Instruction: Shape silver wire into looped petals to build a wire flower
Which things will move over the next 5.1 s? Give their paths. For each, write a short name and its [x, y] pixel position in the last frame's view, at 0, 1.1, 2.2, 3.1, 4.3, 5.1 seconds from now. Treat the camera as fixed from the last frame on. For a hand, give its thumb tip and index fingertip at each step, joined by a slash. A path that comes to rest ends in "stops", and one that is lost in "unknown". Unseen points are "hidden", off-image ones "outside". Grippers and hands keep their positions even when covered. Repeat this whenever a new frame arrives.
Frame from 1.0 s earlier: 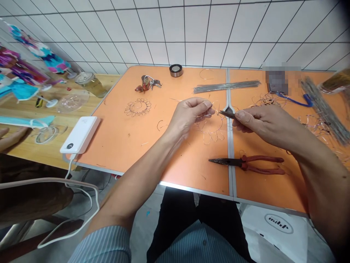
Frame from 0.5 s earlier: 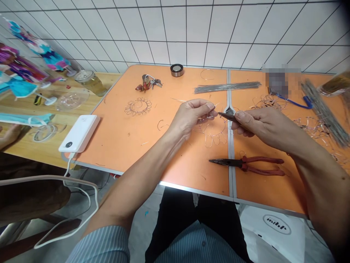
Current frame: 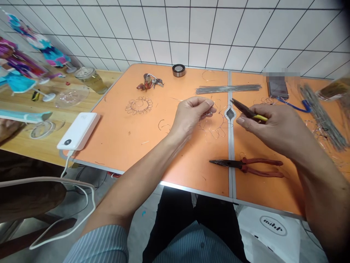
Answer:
yellow-handled pliers: [251, 114] [232, 113] [232, 113] [230, 115] [240, 112] [232, 124]
left hand: [217, 97]/[211, 107] [222, 104]/[217, 111] [222, 103]/[217, 110] [220, 105]/[216, 112] [216, 107]/[216, 108] [217, 102]/[213, 104]
right hand: [235, 117]/[239, 124] [223, 116]/[220, 118] [223, 115]/[218, 118] [224, 116]/[220, 117] [229, 112]/[225, 116] [226, 115]/[223, 131]

